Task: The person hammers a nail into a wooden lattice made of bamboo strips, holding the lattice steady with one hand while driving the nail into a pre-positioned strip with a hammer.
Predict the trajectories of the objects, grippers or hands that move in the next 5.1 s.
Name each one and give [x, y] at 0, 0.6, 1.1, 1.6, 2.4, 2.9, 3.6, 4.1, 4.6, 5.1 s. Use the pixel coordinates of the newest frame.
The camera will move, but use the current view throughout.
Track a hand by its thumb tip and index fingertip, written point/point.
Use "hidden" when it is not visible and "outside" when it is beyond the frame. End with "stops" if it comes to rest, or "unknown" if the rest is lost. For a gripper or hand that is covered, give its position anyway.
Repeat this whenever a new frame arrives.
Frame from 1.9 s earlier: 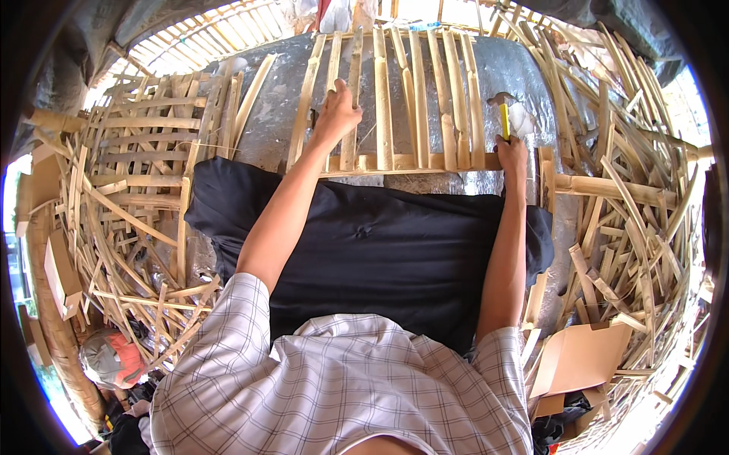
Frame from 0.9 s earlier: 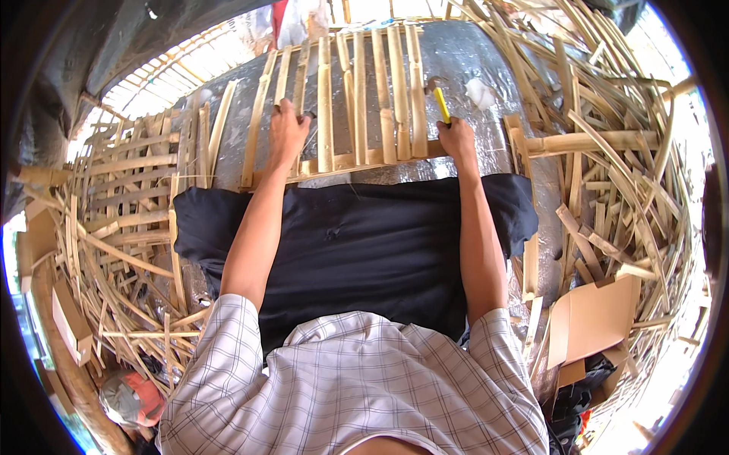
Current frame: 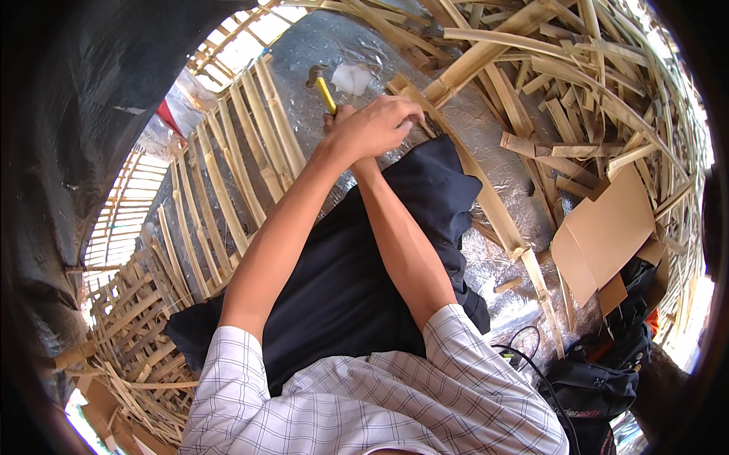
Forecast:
yellow-handled claw hammer: [326, 96] [324, 98] [330, 96] [332, 92] [345, 83] [346, 93] [377, 85] [359, 86] [353, 88] [350, 89]
small metal nail: hidden hidden hidden hidden hidden [233, 242] [244, 215] [248, 220] [240, 225] [243, 226]
left hand: [414, 122]/[419, 115] [428, 164]/[424, 162] [435, 139]/[442, 127] [436, 135]/[442, 138] [421, 102]/[422, 98] [235, 245]/[235, 243] [256, 240]/[249, 235] [258, 243]/[246, 225] stops
right hand: [324, 114]/[330, 120] [316, 116]/[323, 125] [320, 111]/[322, 120] [319, 108]/[322, 120] [340, 101]/[346, 108] [343, 112]/[349, 121] [375, 102]/[380, 105] [359, 106]/[365, 110] [355, 109]/[360, 114] [351, 110]/[360, 115]

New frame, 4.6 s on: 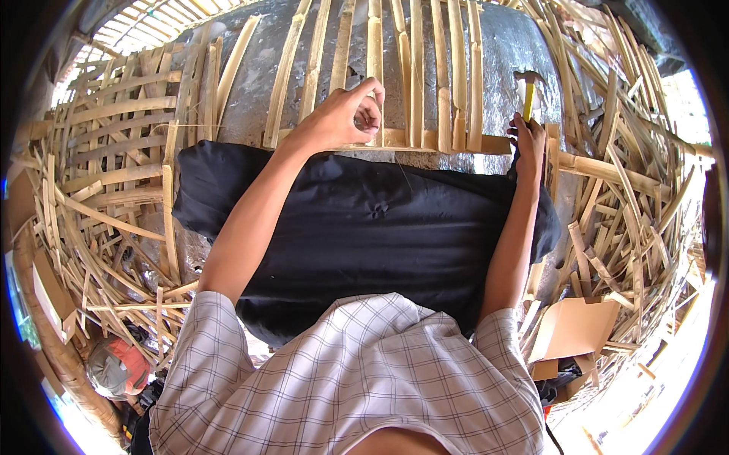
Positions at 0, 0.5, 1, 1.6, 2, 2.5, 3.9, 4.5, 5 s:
yellow-handled claw hammer: [529, 102] [531, 103] [437, 132] [419, 146] [425, 141] [414, 150] [429, 146] [431, 143] [424, 144]
small metal nail: [379, 105] [382, 108] [378, 124] [374, 128] [376, 127] [375, 131] hidden hidden hidden
left hand: [373, 134]/[376, 105] [376, 136]/[381, 108] [374, 134]/[374, 106] [373, 134]/[374, 107] [374, 132]/[373, 105] [374, 134]/[375, 106] [361, 117]/[376, 109] [356, 114]/[374, 110] [355, 114]/[374, 109]
right hand: [516, 114]/[513, 120] [519, 114]/[517, 121] [448, 159]/[459, 161] [435, 169]/[445, 169] [434, 170]/[444, 169] [432, 176]/[443, 174] [429, 176]/[439, 182] [427, 175]/[438, 174] [433, 175]/[443, 169]

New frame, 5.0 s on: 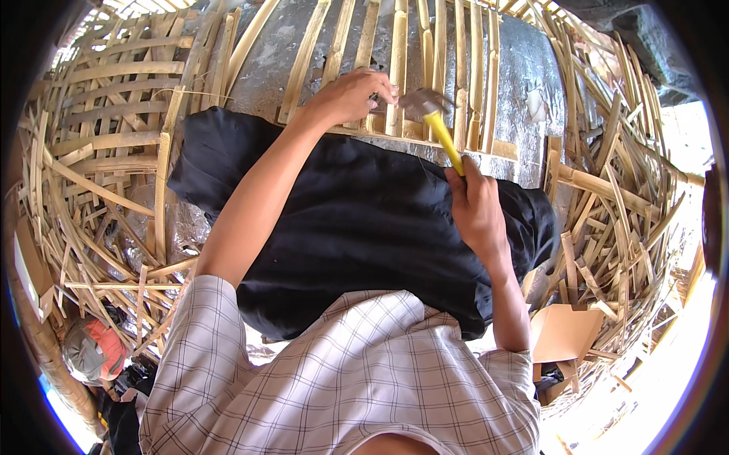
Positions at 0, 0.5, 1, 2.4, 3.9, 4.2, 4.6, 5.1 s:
yellow-handled claw hammer: [444, 139] [445, 140] [450, 136] [460, 140] [438, 141] [463, 124] [470, 125] [432, 150]
right hand: [451, 170]/[459, 166] [443, 176]/[452, 172] [449, 171]/[459, 168] [449, 175]/[460, 171] [448, 173]/[457, 171] [454, 162]/[462, 164] [457, 162]/[464, 152] [446, 172]/[455, 168]

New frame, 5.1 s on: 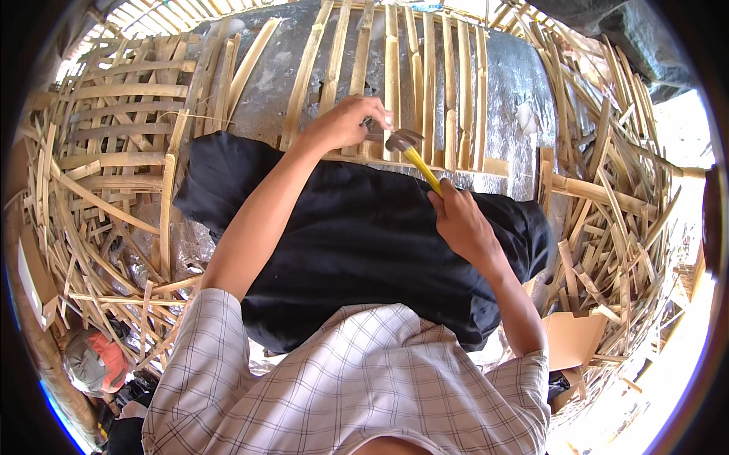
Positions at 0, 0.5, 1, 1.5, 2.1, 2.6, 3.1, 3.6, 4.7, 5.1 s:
yellow-handled claw hammer: [423, 168] [426, 161] [454, 148] [438, 158] [425, 158] [466, 134] [508, 125] [484, 127] [470, 114] [473, 115]
bamboo slat lattice panel: [401, 85] [401, 85] [401, 85] [401, 85] [401, 85] [401, 85] [401, 79] [397, 76] [358, 71] [361, 78]
left hand: [359, 126]/[386, 129] [358, 127]/[383, 130] [358, 127]/[385, 129] [362, 126]/[385, 129] [361, 126]/[382, 128] [329, 77]/[320, 65] [305, 77]/[295, 76] [305, 73]/[297, 70] [258, 74]/[246, 69] [262, 85]/[253, 68]
right hand: [437, 188]/[445, 185] [440, 188]/[451, 186] [448, 183]/[453, 176] [434, 188]/[445, 179] [438, 189]/[449, 186] [466, 163]/[470, 172] [500, 141]/[499, 147] [480, 138]/[482, 147] [468, 130]/[468, 136] [473, 131]/[476, 138]

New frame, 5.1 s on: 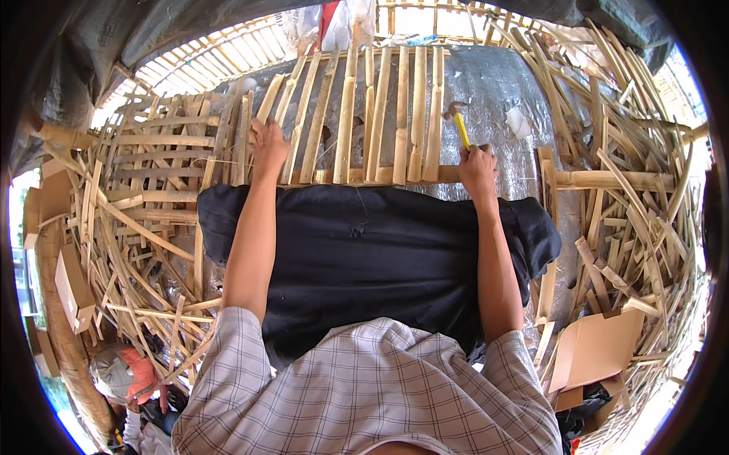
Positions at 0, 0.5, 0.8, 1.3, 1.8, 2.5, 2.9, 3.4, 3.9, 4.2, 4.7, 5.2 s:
yellow-handled claw hammer: [462, 131] [384, 144] [387, 139] [389, 147] [389, 146] [448, 121] [463, 115] [456, 120] [456, 120] [454, 121] [452, 121] [460, 126]
bamboo slat lattice panel: [355, 117] [356, 116] [357, 119] [357, 119] [356, 116] [374, 93] stops
left hand: [274, 134]/[265, 120] [367, 151]/[364, 137] [370, 151]/[372, 133] [369, 155]/[374, 137] [364, 155]/[369, 137] [368, 143]/[366, 134] [536, 175]/[542, 174] [535, 191]/[541, 192] [538, 190]/[544, 194] [537, 194]/[544, 195] [539, 196]/[546, 199] [559, 193]/[563, 191]
right hand: [464, 146]/[472, 153] [382, 174]/[399, 176] [386, 172]/[398, 175] [395, 173]/[403, 177] [396, 175]/[403, 172] [436, 150]/[442, 151] [439, 133]/[450, 127] [437, 133]/[432, 137] [432, 131]/[431, 137] [436, 133]/[432, 137] [440, 140]/[434, 132] [437, 145]/[435, 136]

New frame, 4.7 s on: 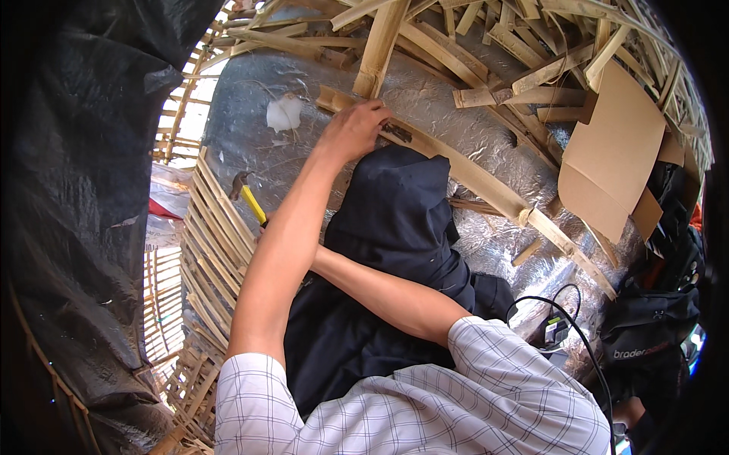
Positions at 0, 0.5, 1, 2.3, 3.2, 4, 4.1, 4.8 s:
yellow-handled claw hammer: [253, 204] [257, 203] [255, 196] [251, 232] [270, 281] [275, 297] [271, 304] [277, 300]
small metal nail: hidden [376, 103] [228, 282] [263, 302] [266, 304] stops
left hand: [377, 125]/[386, 116] [377, 105]/[377, 97] [227, 285]/[225, 279] [266, 306]/[264, 307] [268, 305]/[253, 303] stops
right hand: [266, 228]/[259, 227] [263, 243]/[259, 233] [267, 229]/[277, 225] [275, 252]/[283, 250] [284, 291]/[304, 288] [294, 305]/[297, 298] [286, 309]/[289, 302] [293, 305]/[297, 299]

